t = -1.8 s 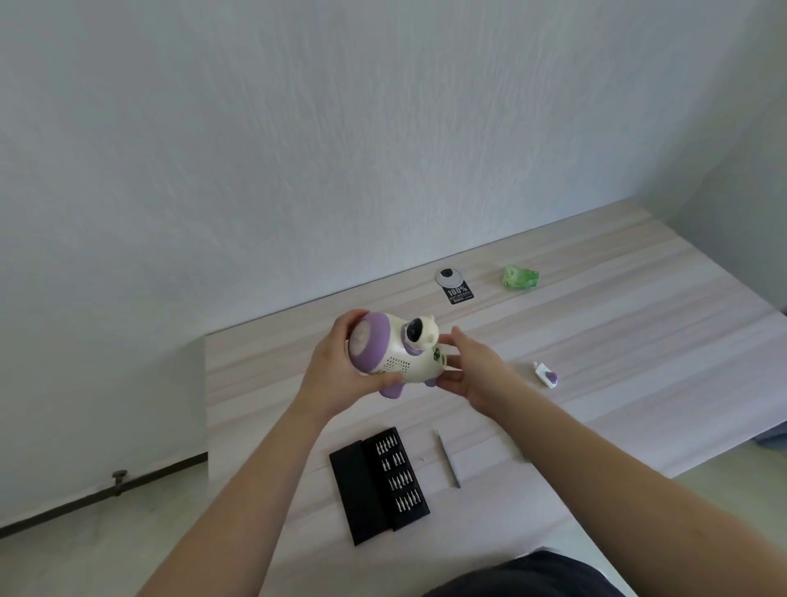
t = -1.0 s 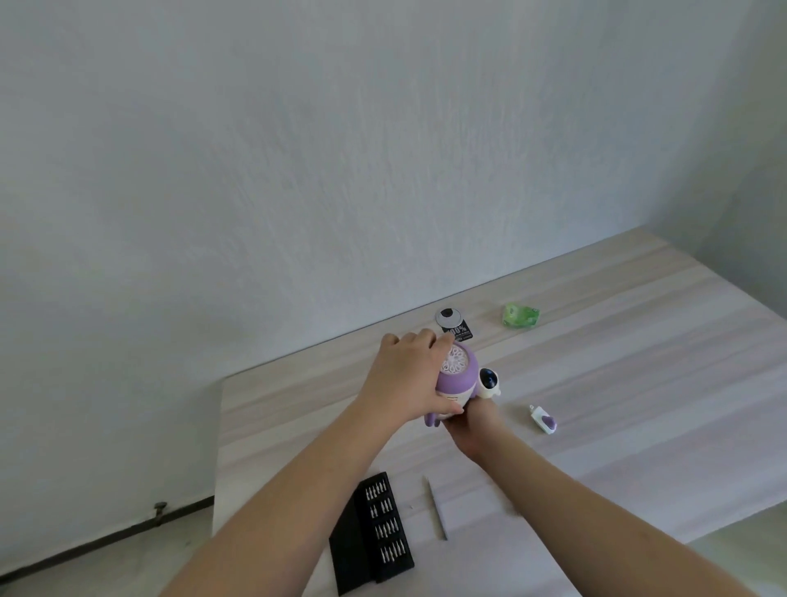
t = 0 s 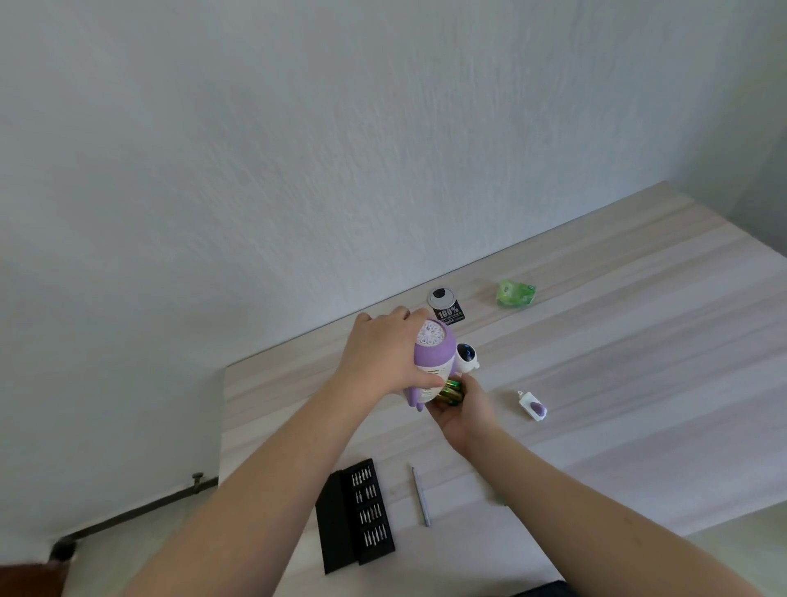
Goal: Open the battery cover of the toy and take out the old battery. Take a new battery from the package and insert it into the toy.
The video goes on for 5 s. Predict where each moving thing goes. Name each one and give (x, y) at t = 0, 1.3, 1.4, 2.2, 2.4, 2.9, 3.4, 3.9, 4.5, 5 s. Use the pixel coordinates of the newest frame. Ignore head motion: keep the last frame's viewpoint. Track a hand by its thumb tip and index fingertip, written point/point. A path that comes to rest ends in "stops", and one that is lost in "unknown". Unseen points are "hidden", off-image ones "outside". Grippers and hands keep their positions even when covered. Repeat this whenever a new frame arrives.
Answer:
white and purple airplane toy: (433, 361) (369, 389) (373, 392) (392, 384) (388, 387) stops
bunch of old green batteries: (451, 391) (430, 399) (433, 397) (443, 412) (442, 401) (429, 405) (453, 469) (434, 459) (440, 466) (443, 472)
left hand: (442, 379)/(427, 309) (370, 417)/(347, 370) (372, 425)/(349, 372) (370, 402)/(376, 352) (373, 407)/(362, 370) (365, 399)/(369, 404) (350, 393)/(355, 397) (426, 488)/(422, 466) (439, 487)/(432, 453) (440, 487)/(432, 461)
right hand: (451, 376)/(440, 371) (441, 383)/(431, 386) (446, 382)/(435, 385) (450, 396)/(443, 398) (446, 385)/(442, 388) (427, 389)/(423, 392) (441, 450)/(447, 451) (431, 459)/(440, 453) (443, 462)/(442, 442) (462, 467)/(449, 448)

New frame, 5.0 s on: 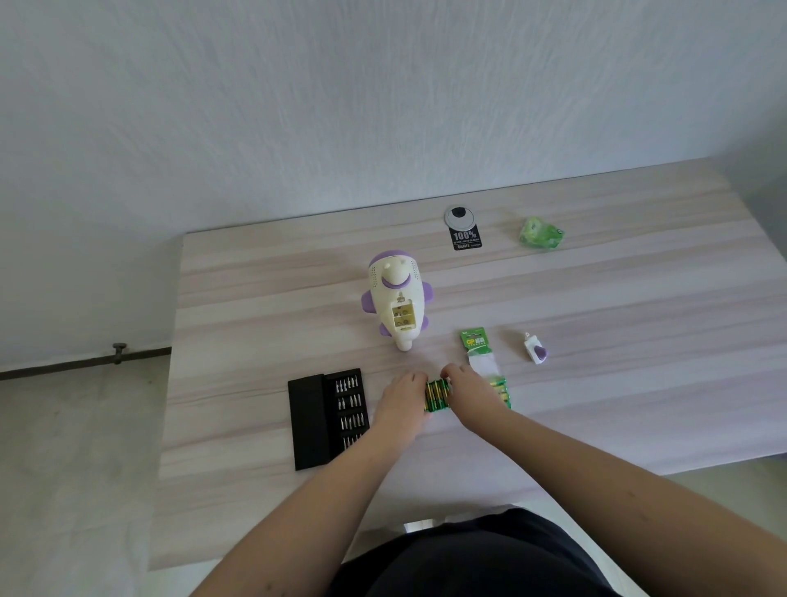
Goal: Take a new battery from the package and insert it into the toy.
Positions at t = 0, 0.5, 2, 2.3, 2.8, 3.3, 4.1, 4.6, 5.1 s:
new green and gold battery: hidden hidden hidden hidden (492, 384) (519, 359) (488, 417) (486, 412) (474, 379)
new green and gold battery: hidden hidden hidden hidden hidden hidden (494, 391) (518, 374) (524, 339)
left hand: (429, 408)/(425, 383) (423, 392)/(422, 370) (494, 406)/(478, 383) (492, 407)/(479, 379) (493, 406)/(479, 378) (499, 375)/(487, 364) (484, 390)/(486, 400) (487, 389)/(483, 394) (485, 385)/(481, 378)
right hand: (456, 394)/(444, 373) (467, 371)/(463, 366) (503, 385)/(504, 373) (501, 376)/(502, 373) (518, 368)/(500, 362) (531, 365)/(529, 365) (507, 387)/(500, 385) (533, 374)/(528, 373) (539, 347)/(530, 335)

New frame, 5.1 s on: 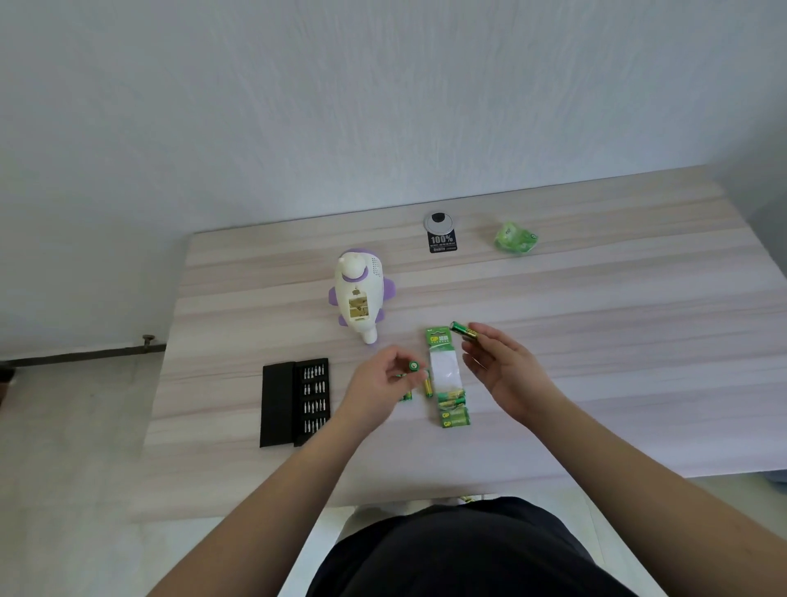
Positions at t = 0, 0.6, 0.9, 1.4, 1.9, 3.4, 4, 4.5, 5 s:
new green and gold battery: (412, 367) (308, 340) (277, 331) (272, 317) (312, 305) (350, 301) stops
new green and gold battery: (464, 331) (352, 329) (323, 331) (296, 317) (334, 310) (363, 301) stops
left hand: (423, 373)/(418, 366) (323, 344)/(317, 335) (293, 336)/(288, 327) (291, 326)/(281, 305) (327, 316)/(320, 299) (350, 312)/(348, 299) (352, 320)/(349, 297) (343, 329)/(351, 309) (343, 332)/(349, 312)
right hand: (478, 340)/(469, 327) (366, 339)/(359, 328) (332, 346)/(329, 327) (296, 328)/(299, 309) (322, 331)/(333, 325) (374, 315)/(369, 302) (372, 308)/(374, 296) (382, 335)/(373, 310) (407, 338)/(401, 316)

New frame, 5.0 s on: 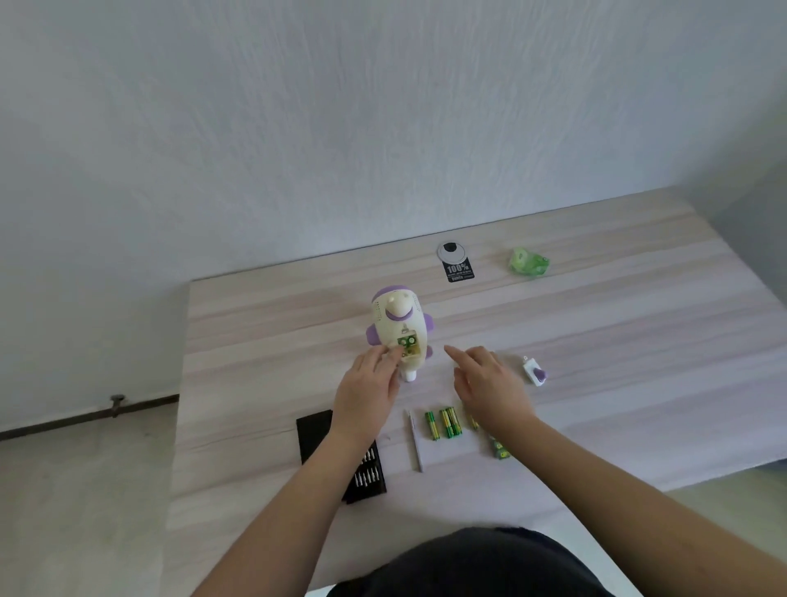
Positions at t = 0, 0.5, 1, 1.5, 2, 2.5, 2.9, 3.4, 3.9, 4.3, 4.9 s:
new green and gold battery: hidden hidden (508, 431) (511, 427) (507, 418) (525, 413) (545, 386) (516, 372) (426, 391) (378, 390) (406, 368)
new green and gold battery: hidden hidden (507, 425) (510, 421) (508, 412) (530, 406) (554, 381) (518, 367) (437, 384) (395, 391) (450, 353)
left hand: (395, 374)/(397, 352) (449, 386)/(441, 390) (507, 435)/(498, 411) (512, 444)/(496, 403) (510, 445)/(493, 405) (511, 445)/(488, 400) (540, 408)/(521, 384) (518, 376)/(516, 364) (429, 382)/(421, 368) (391, 388)/(387, 375) (406, 344)/(416, 355)
right hand: (461, 373)/(451, 351) (532, 409)/(522, 401) (528, 420)/(519, 411) (514, 424)/(504, 410) (508, 417)/(507, 403) (533, 412)/(539, 418) (547, 393)/(540, 395) (508, 382)/(492, 375) (423, 392)/(417, 369) (392, 405)/(390, 393) (453, 356)/(432, 349)

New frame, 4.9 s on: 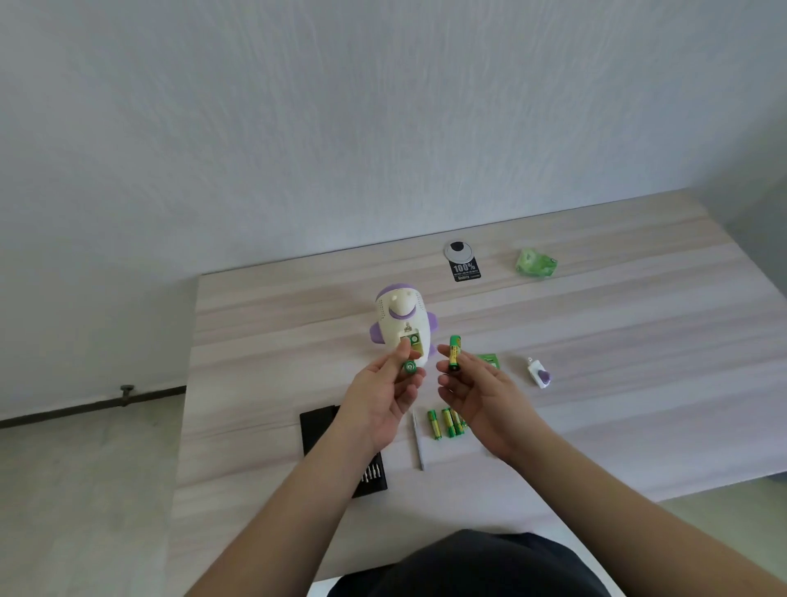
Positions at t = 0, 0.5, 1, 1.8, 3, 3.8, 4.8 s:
new green and gold battery: (409, 366) (429, 347) (415, 344) (398, 349) (411, 346) stops
new green and gold battery: (454, 352) (461, 339) (446, 349) (439, 353) (424, 335) (419, 345) (414, 347)
left hand: (410, 343)/(420, 353) (415, 345)/(430, 342) (416, 352)/(414, 345) (405, 357)/(407, 342) (410, 355)/(409, 338) (407, 362)/(403, 347) (378, 365)/(383, 329)
right hand: (456, 355)/(436, 348) (461, 346)/(442, 339) (449, 348)/(437, 341) (447, 358)/(427, 351) (424, 345)/(425, 332) (423, 351)/(422, 341) (391, 358)/(420, 312)

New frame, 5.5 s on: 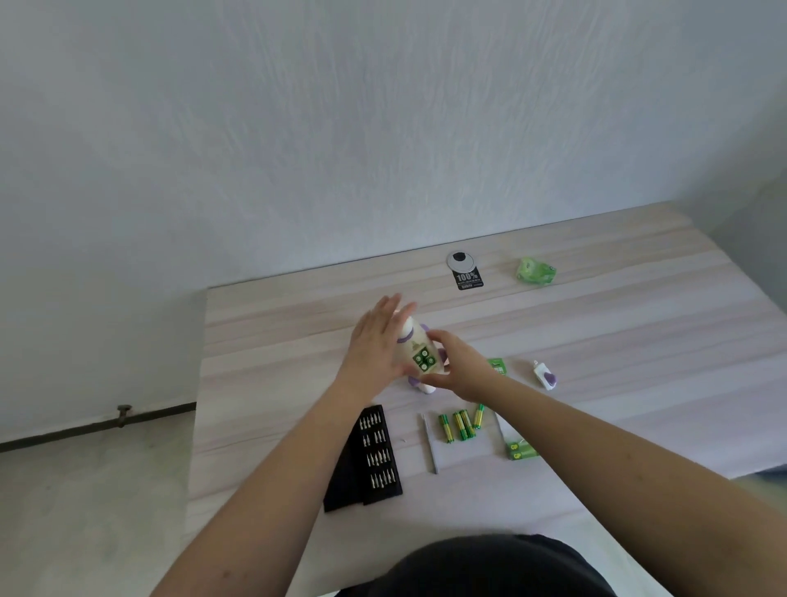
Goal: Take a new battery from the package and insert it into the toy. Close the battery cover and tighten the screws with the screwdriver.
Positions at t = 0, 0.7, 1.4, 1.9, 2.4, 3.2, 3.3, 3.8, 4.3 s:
white and purple airplane toy: (417, 350) (432, 349) (436, 344) (439, 344) (434, 347) stops
white and purple battery cover: (545, 375) (542, 369) (534, 369) (468, 332) (448, 342) stops
new green and gold battery: (418, 357) (438, 345) (439, 340) (440, 339) hidden hidden hidden hidden hidden
new green and gold battery: (424, 352) (448, 350) (453, 343) (453, 342) hidden hidden hidden hidden hidden
new green and gold battery: (424, 366) (433, 353) (435, 348) (438, 347) hidden hidden hidden hidden hidden
new green and gold battery: (430, 361) (441, 358) (443, 352) (446, 351) hidden hidden hidden hidden hidden
left hand: (419, 371)/(409, 306) (433, 372)/(428, 330) (429, 370)/(425, 327) (432, 371)/(426, 331) (451, 356)/(443, 326) (446, 345)/(444, 327) stops
right hand: (417, 381)/(428, 335) (536, 372)/(539, 347) (542, 369)/(542, 372) (474, 334)/(470, 332) (451, 342)/(450, 341) (452, 338)/(455, 340) (451, 339)/(454, 341) (452, 340)/(454, 345) (454, 341)/(458, 347)

